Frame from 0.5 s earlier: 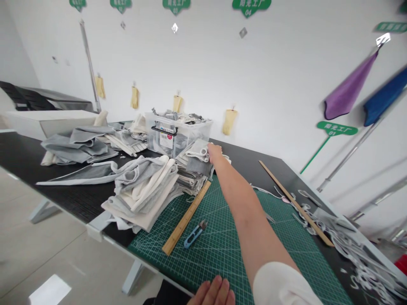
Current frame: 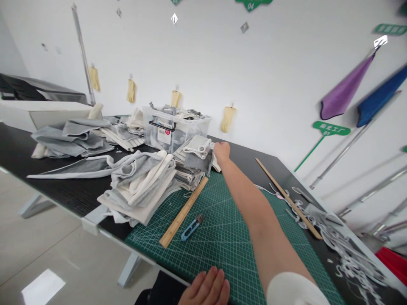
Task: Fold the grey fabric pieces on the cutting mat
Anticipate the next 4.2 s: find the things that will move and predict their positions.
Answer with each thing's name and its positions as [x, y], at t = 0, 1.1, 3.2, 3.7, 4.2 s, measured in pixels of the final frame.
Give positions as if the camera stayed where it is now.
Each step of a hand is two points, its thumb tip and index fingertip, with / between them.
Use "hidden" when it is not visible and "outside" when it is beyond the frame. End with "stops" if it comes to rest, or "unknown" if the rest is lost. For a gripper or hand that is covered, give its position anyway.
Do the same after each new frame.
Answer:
short wooden ruler: [184, 212] [191, 204] [58, 161] [49, 159] [28, 155]
left hand: [228, 298]/[227, 284] [167, 233]/[169, 233] [68, 173]/[58, 172] [57, 171]/[53, 173] [40, 174]/[30, 177]

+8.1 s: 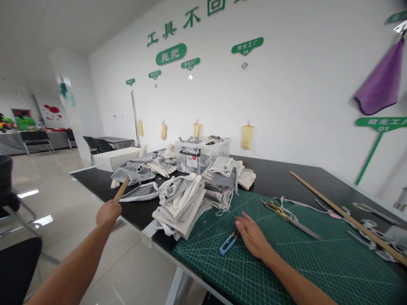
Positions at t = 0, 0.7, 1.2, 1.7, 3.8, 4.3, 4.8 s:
short wooden ruler: [120, 191] [115, 194] [124, 192] [126, 187] [124, 199] [115, 196] [106, 193]
left hand: [119, 203]/[119, 203] [117, 202]/[114, 204] [124, 202]/[119, 202] [120, 201]/[115, 201] [113, 216]/[113, 218] unknown

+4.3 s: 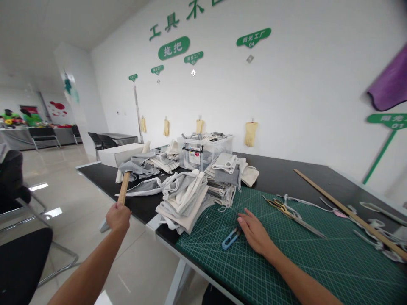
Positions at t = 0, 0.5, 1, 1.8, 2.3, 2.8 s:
short wooden ruler: [120, 191] [111, 188] [123, 186] [129, 185] [127, 182] [127, 181]

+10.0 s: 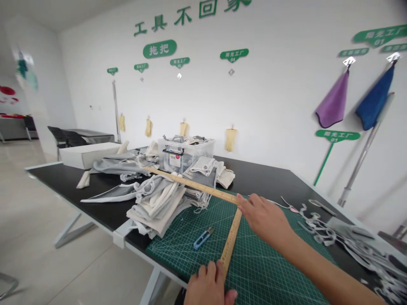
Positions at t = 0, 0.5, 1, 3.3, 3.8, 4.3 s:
short wooden ruler: [231, 238] [230, 241] [229, 246] [230, 236] [232, 230] [233, 229]
long wooden ruler: [196, 186] [178, 178] [170, 177] [143, 185] [140, 180] [138, 175]
left hand: [230, 291]/[219, 262] [232, 291]/[219, 262] [233, 291]/[219, 261] [232, 292]/[221, 269] [229, 292]/[221, 273] [228, 289]/[221, 274]
right hand: [241, 207]/[237, 196] [212, 185]/[215, 184] [198, 184]/[202, 187] [170, 203]/[172, 202] unknown

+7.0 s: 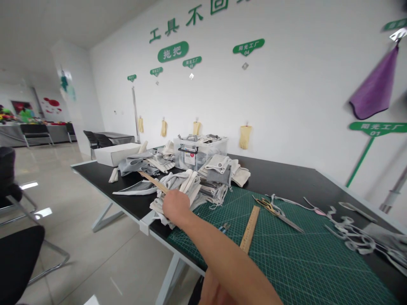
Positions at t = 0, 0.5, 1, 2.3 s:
long wooden ruler: [155, 182] [158, 169] [166, 159] [232, 122]
grey fabric piece: [135, 165] [135, 156] [144, 149] [192, 95]
left hand: [242, 294]/[238, 273] [249, 281]/[248, 272] [247, 286]/[247, 270] [247, 285]/[239, 259]
right hand: [169, 199]/[170, 199] [176, 192]/[178, 194] [184, 188]/[187, 193] [265, 167]/[263, 178]

